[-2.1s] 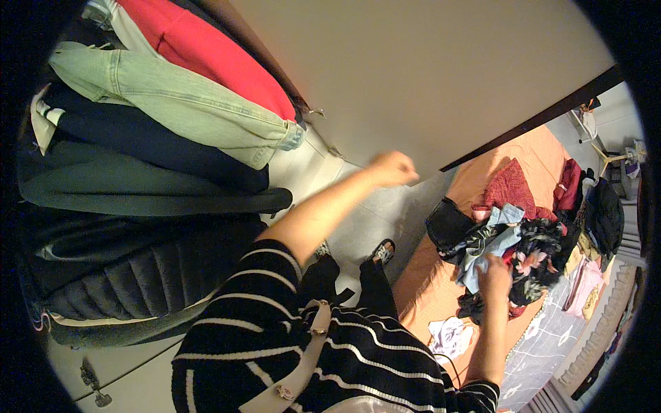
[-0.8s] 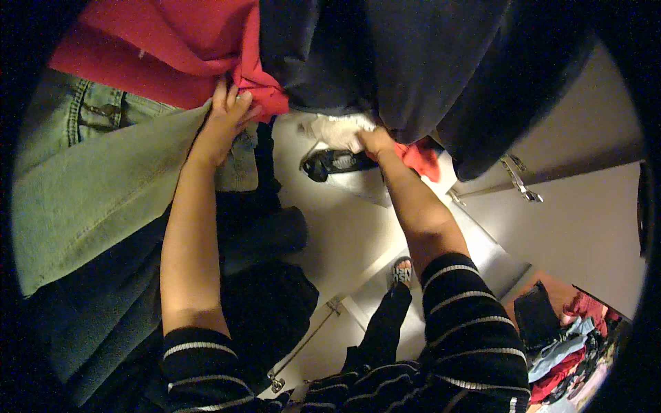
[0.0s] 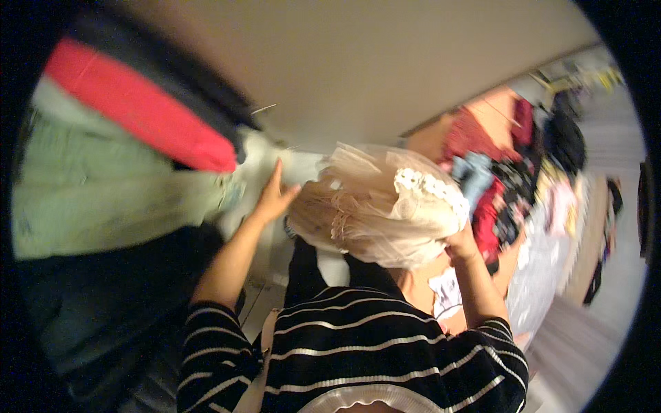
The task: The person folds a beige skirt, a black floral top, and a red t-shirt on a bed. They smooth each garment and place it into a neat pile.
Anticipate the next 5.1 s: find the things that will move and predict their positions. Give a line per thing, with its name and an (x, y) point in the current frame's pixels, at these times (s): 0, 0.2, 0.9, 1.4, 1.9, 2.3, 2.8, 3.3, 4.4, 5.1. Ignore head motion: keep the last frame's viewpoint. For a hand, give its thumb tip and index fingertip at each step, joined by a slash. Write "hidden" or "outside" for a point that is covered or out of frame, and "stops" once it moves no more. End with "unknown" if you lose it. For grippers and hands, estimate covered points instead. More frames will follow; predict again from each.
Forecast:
beige tulle skirt: (380, 206) (511, 208) (515, 202) (515, 202) (515, 202) (515, 202) (515, 202) (515, 202) (515, 202) (522, 196)
wardrobe door with black handle: (351, 62) (351, 62) (351, 62) (351, 62) (351, 62) (351, 62) (351, 62) (351, 62) (183, 202) (195, 142)
dark puffer jacket: (153, 367) (153, 367) (153, 367) (143, 373) (74, 241) (59, 156) (85, 208) (85, 208) hidden hidden
gray knit sweater: outside outside outside outside (104, 317) (54, 314) (85, 328) outside hidden hidden
beige jacket: (164, 398) (164, 398) (164, 398) (164, 398) (85, 239) (51, 187) (96, 223) (96, 223) hidden hidden
black long-sleeved top: hidden hidden hidden outside outside (121, 383) (105, 339) (161, 384) (161, 384) hidden
left hand: (295, 188)/(275, 160) (389, 224)/(382, 188) (303, 243)/(290, 237) (188, 325)/(171, 334) (202, 330)/(191, 341) (110, 289)/(100, 296) (128, 279)/(134, 272) (301, 271)/(297, 265) (311, 263)/(297, 252) (350, 169)/(340, 172)
right hand: (439, 236)/(437, 199) (536, 256)/(541, 229) (406, 231)/(402, 225) (244, 399)/(206, 402) (106, 298)/(84, 251) (99, 244)/(74, 211) (188, 321)/(166, 314) (418, 150)/(427, 135) (359, 291)/(342, 277) (501, 195)/(517, 191)

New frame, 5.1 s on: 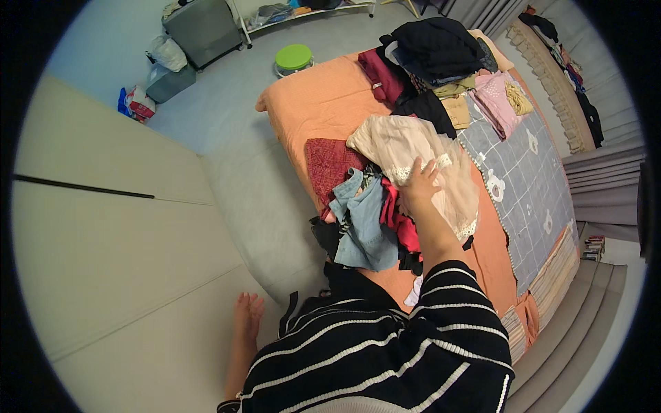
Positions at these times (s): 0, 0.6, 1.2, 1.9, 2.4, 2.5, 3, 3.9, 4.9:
beige tulle skirt: (426, 165) (333, 81) (245, 32) outside outside outside (333, 38) (332, 88) (300, 22)
left hand: (244, 297)/(248, 294) (257, 152)/(268, 159) outside outside unknown
right hand: (405, 182)/(420, 162) (381, 82)/(376, 69) (302, 89)/(302, 74) outside outside outside (407, 112)/(413, 104) (339, 159)/(350, 166) (317, 43)/(338, 40)

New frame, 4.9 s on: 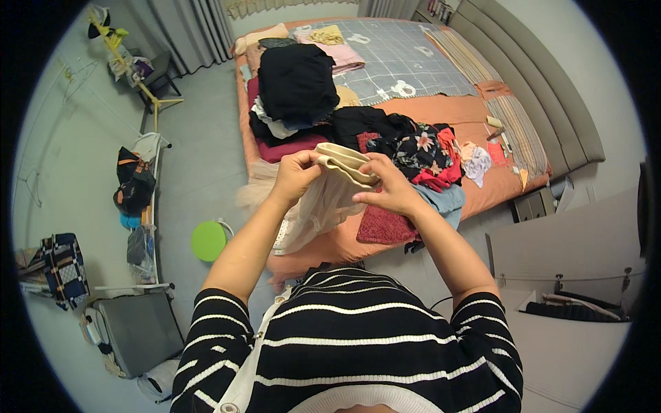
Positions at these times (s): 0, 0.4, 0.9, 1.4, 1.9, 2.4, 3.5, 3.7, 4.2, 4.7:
beige tulle skirt: (315, 201) (282, 195) (175, 177) (172, 197) (154, 213) (200, 160) (304, 206) (303, 198) (300, 211) (294, 203)
left hand: (324, 167)/(327, 162) (263, 155)/(260, 148) (108, 93)/(108, 85) (137, 174)/(134, 161) (155, 214)/(150, 200) (183, 193)/(175, 174) (298, 230)/(295, 233) (261, 237)/(272, 240) (270, 235)/(267, 239) (264, 214)/(283, 209)
right hand: (360, 191)/(364, 169) (311, 162)/(319, 145) (134, 98)/(140, 61) (106, 141)/(113, 114) (63, 176)/(69, 146) (151, 36)/(172, 38) (326, 179)/(333, 174) (267, 204)/(273, 198) (319, 204)/(322, 203) (281, 241)/(274, 228)

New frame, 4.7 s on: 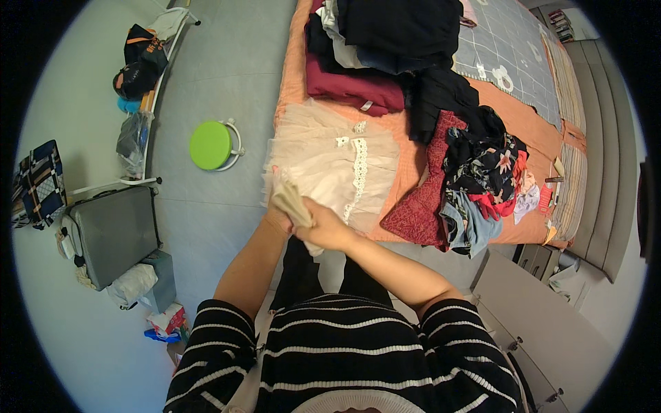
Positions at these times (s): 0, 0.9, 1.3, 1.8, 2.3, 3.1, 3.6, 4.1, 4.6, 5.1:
beige tulle skirt: (330, 173) (330, 207) (340, 205) (329, 210) (338, 210) (406, 227) (564, 270) (596, 332) (579, 280) (593, 295)
left hand: (285, 172)/(312, 166) (321, 242)/(342, 205) (337, 254)/(359, 216) (333, 217)/(350, 195) (335, 181)/(361, 179) (341, 192)/(336, 161) (427, 215)/(398, 154) (458, 364)/(440, 354) (472, 342)/(496, 300) (425, 368)/(449, 316)
right hand: (297, 229)/(293, 202) (389, 185)/(377, 183) (399, 190)/(382, 186) (386, 196)/(382, 190) (389, 216)/(390, 196) (532, 253)/(549, 209) unknown

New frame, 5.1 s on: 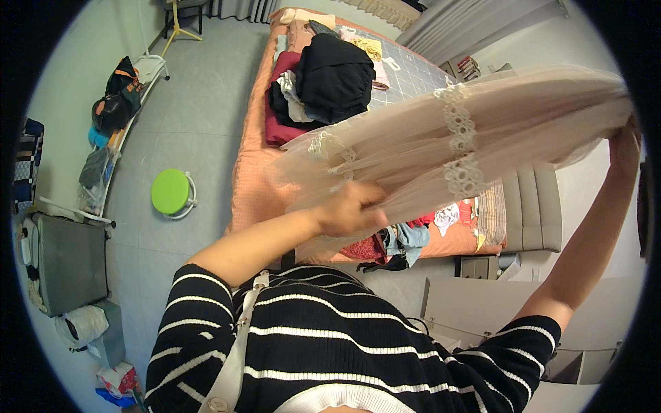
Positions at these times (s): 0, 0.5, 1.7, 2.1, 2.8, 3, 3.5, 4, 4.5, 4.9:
beige tulle skirt: (454, 145) (467, 156) (415, 113) (408, 117) (340, 180) (319, 195) (308, 210) (305, 207) (313, 204) (289, 182)
left hand: (389, 214)/(388, 193) (375, 127)/(377, 125) (264, 72)/(276, 61) (261, 86)/(254, 85) (322, 91)/(343, 107) (313, 152)/(315, 146) (315, 203)/(316, 186) (296, 155)/(305, 165) (304, 184)/(306, 166) (261, 134)/(277, 124)

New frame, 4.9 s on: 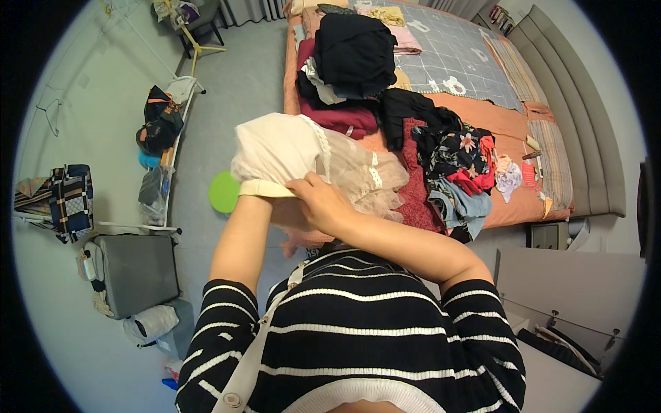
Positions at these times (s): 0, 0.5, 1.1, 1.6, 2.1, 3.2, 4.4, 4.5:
beige tulle skirt: (310, 165) (322, 177) (332, 178) (330, 166) (233, 168) (154, 269) (160, 266) (164, 261)
left hand: (271, 126)/(287, 113) (330, 191)/(332, 179) (254, 151)/(266, 134) (290, 152)/(280, 144) (104, 186)/(103, 170) (109, 290)/(111, 279) (133, 278)/(127, 268) (141, 284)/(136, 268)
right hand: (304, 204)/(293, 187) (340, 151)/(330, 136) (392, 154)/(394, 143) (350, 98)/(345, 104) (205, 118)/(209, 118) (134, 197)/(129, 194) (180, 214)/(171, 220) (176, 211)/(172, 209)

